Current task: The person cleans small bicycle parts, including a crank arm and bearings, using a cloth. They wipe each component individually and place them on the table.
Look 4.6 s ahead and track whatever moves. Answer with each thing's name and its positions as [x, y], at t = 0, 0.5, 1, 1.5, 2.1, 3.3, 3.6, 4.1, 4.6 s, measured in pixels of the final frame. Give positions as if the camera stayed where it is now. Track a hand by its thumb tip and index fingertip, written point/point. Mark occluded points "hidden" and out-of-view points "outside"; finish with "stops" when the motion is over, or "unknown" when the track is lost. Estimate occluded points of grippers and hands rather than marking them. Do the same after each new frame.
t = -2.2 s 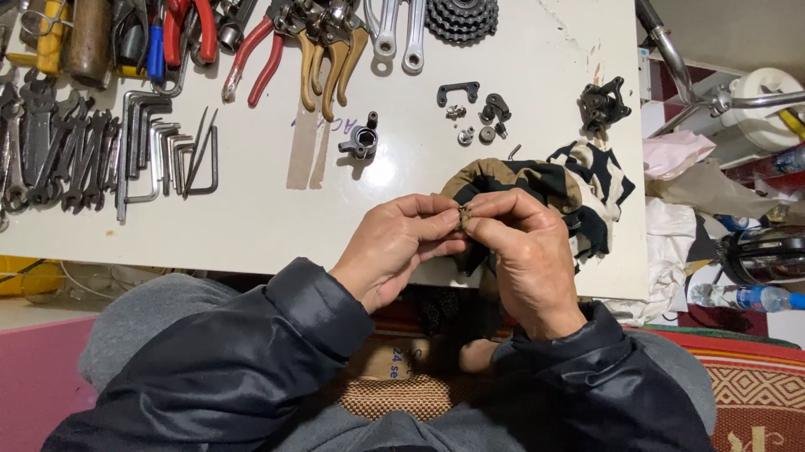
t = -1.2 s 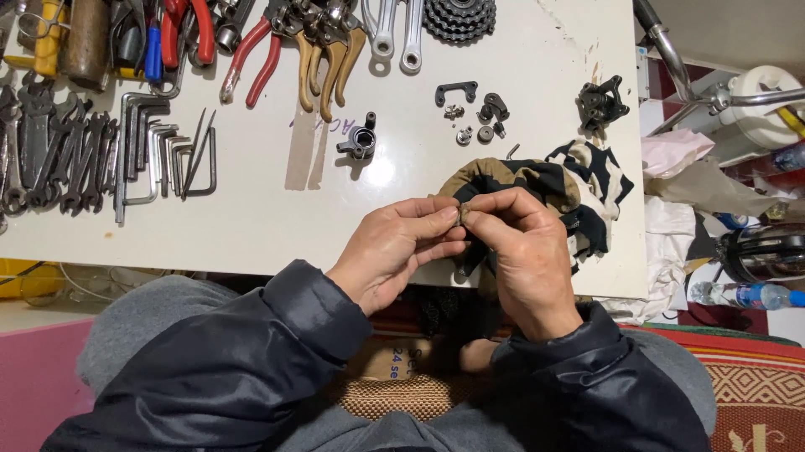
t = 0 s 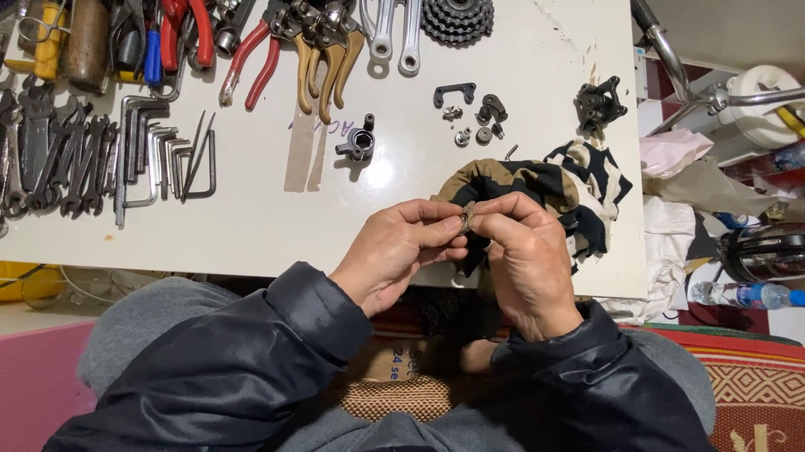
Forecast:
left hand: [460, 217]/[461, 212] [460, 216]/[461, 211] [471, 229]/[464, 206] [463, 222]/[463, 193] [455, 218]/[456, 191] [462, 231]/[463, 211] [452, 209]/[455, 208] [453, 209]/[458, 219] [463, 220]/[462, 219]
right hand: [472, 223]/[476, 210] [474, 221]/[477, 206] [476, 220]/[480, 209] [470, 219]/[476, 206] [470, 216]/[478, 205] [469, 226]/[472, 213] [498, 203]/[504, 196] [468, 226]/[468, 213] [461, 237]/[465, 221]

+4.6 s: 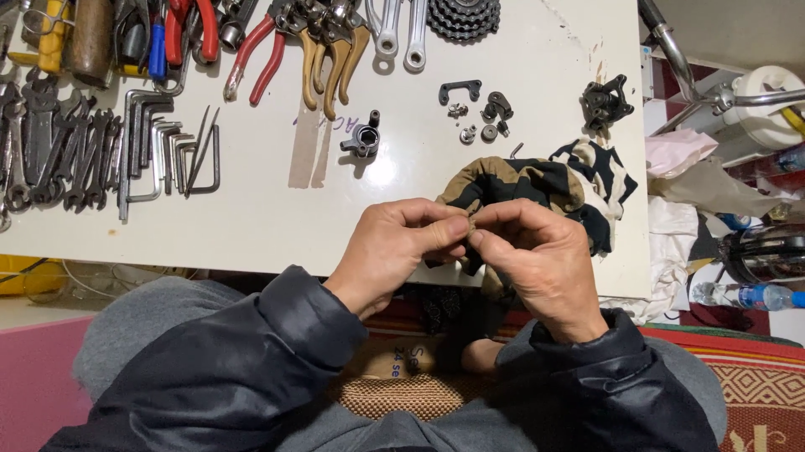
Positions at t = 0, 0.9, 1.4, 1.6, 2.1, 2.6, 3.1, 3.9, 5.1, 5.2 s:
small silver ring nut: hidden [470, 219] [466, 221] [465, 222] [472, 221] hidden hidden [458, 234] [466, 228] [468, 231]
left hand: [470, 218]/[468, 216] [462, 214]/[467, 208] [463, 220]/[465, 221] [466, 225]/[463, 213] [471, 222]/[476, 204] [465, 218]/[463, 220] [467, 225]/[467, 225] [461, 212]/[463, 243] [473, 230]/[468, 217] [475, 233]/[478, 219]
right hand: [467, 234]/[471, 218] [486, 213]/[493, 200] [477, 230]/[472, 224] [476, 230]/[469, 223] [484, 231]/[478, 220] [473, 224]/[473, 212] [472, 229]/[472, 224] [480, 223]/[473, 220] [478, 235]/[472, 228] [479, 239]/[473, 234]

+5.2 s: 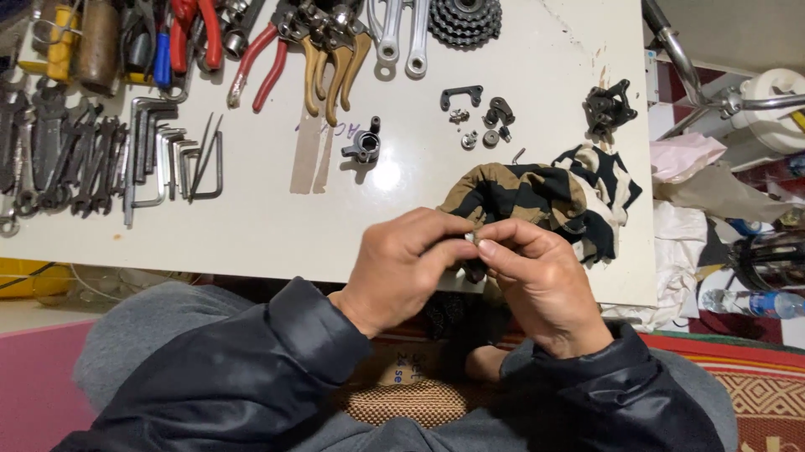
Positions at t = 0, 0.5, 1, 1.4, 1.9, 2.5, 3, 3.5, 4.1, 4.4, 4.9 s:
tan and black camouflage cloth: [518, 201] [519, 201] [511, 202] [511, 203] [507, 202] [525, 221] [569, 199] [558, 201] [557, 201] [553, 199] [549, 201]
small silver ring nut: [469, 236] [456, 226] [445, 217] [446, 217] hidden hidden hidden hidden hidden hidden hidden
left hand: [475, 238]/[479, 224] [464, 211]/[468, 195] [442, 195]/[449, 218] [445, 190]/[444, 217] [459, 214]/[445, 213] [407, 191]/[424, 188] [411, 159]/[422, 157] [473, 148]/[471, 124] [472, 130]/[471, 127] [460, 129]/[459, 127] [453, 129]/[453, 131]
right hand: [480, 244]/[475, 239] [495, 232]/[489, 226] [502, 224]/[498, 216] [496, 226]/[494, 219] [499, 225]/[497, 217] [602, 182]/[603, 170] [717, 144]/[726, 139] [685, 134]/[692, 133] [674, 137]/[679, 135] [669, 138]/[677, 133] [666, 137]/[670, 134]

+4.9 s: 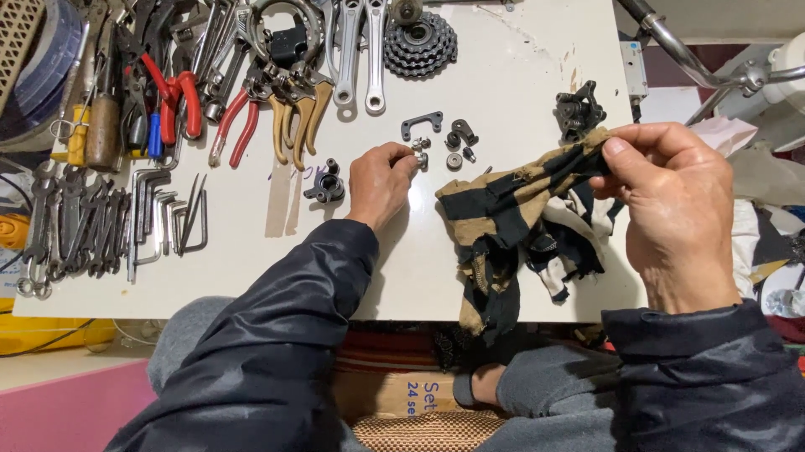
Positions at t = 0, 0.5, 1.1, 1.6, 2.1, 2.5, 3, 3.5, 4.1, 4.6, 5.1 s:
tan and black camouflage cloth: [498, 222] [499, 223] [486, 240] [467, 250] [436, 253] [423, 258] [408, 254] [409, 261] [410, 265] [417, 274] [425, 279]
silver bolt with wide round head: [421, 159] [422, 155] [404, 131] [428, 187] [422, 193] [416, 197] [408, 203] [398, 213] [395, 208] [402, 218] [402, 225]
left hand: [411, 158]/[415, 160] [411, 155]/[415, 159] [395, 136]/[398, 136] [417, 203]/[423, 192] [416, 213]/[414, 205] [409, 213]/[408, 206] [378, 204]/[388, 187] [393, 221]/[400, 190] [384, 204]/[398, 186] [388, 223]/[395, 204] [387, 232]/[398, 207]
right hand: [606, 142]/[611, 138] [603, 143]/[608, 140] [545, 187]/[537, 180] [483, 192]/[481, 178] [426, 210]/[448, 191] [415, 204]/[431, 180] [410, 222]/[431, 188] [397, 223]/[411, 202] [400, 215]/[404, 198] [406, 225]/[413, 210] [415, 227]/[419, 220]

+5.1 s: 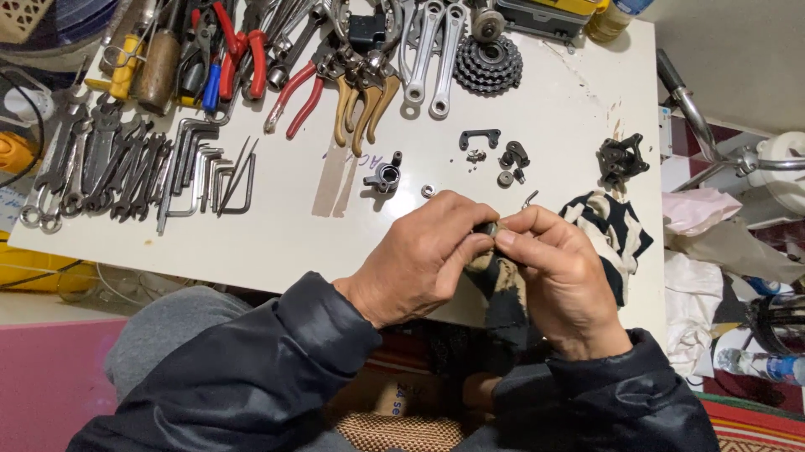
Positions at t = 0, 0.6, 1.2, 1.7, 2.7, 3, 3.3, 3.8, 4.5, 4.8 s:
tan and black camouflage cloth: [498, 284] [500, 263] [488, 286] [487, 286] [493, 284] [495, 269] [497, 277] stops
silver bolt with wide round head: [489, 230] [473, 216] hidden hidden [486, 234] [483, 220] [487, 229] [487, 231] stops
left hand: [492, 233]/[502, 213] [464, 206]/[466, 206] [475, 225]/[477, 220] [476, 232]/[481, 236] [481, 234]/[491, 215] [470, 222]/[481, 200] [486, 238]/[492, 210] [481, 228]/[484, 231] [482, 231]/[482, 231] [482, 235]/[484, 238]
right hand: [499, 234]/[500, 228] [530, 206]/[533, 193] [488, 231]/[488, 224] [479, 250]/[481, 239] [505, 236]/[504, 232] [527, 225]/[526, 218] [503, 230]/[506, 222] [493, 234]/[492, 226] [500, 228]/[500, 222] [506, 226]/[508, 217]

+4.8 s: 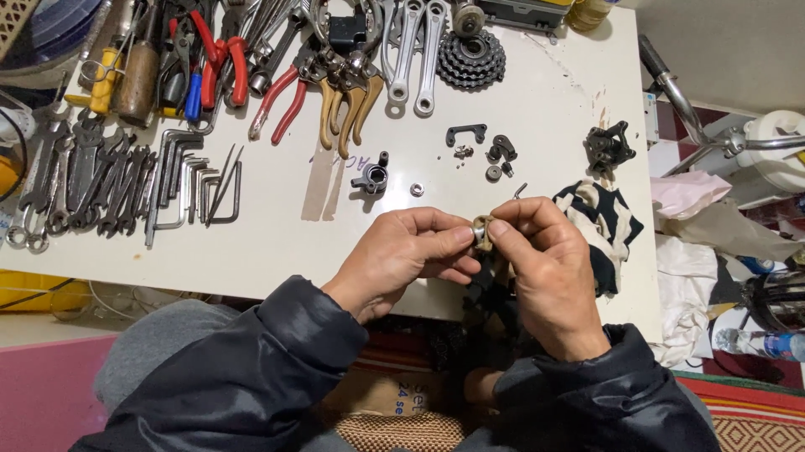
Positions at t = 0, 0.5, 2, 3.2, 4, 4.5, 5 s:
tan and black camouflage cloth: [491, 279] [509, 271] [547, 267] [517, 274] [498, 283] [499, 290] [506, 291]
silver bolt with wide round head: [478, 232] [467, 226] hidden hidden hidden [431, 212] [431, 212]
small round dark metal disc: hidden [512, 221] [579, 218] hidden hidden hidden hidden
left hand: [471, 232]/[474, 235] [460, 214]/[482, 216] [536, 208]/[531, 186] [498, 214]/[511, 210] [482, 233]/[490, 229] [478, 244]/[497, 239] [481, 253]/[494, 237]
right hand: [495, 221]/[496, 213] [531, 214]/[532, 202] [603, 221]/[609, 206] [535, 240]/[525, 204] [493, 253]/[488, 239] [505, 254]/[505, 247] [512, 239]/[514, 244]

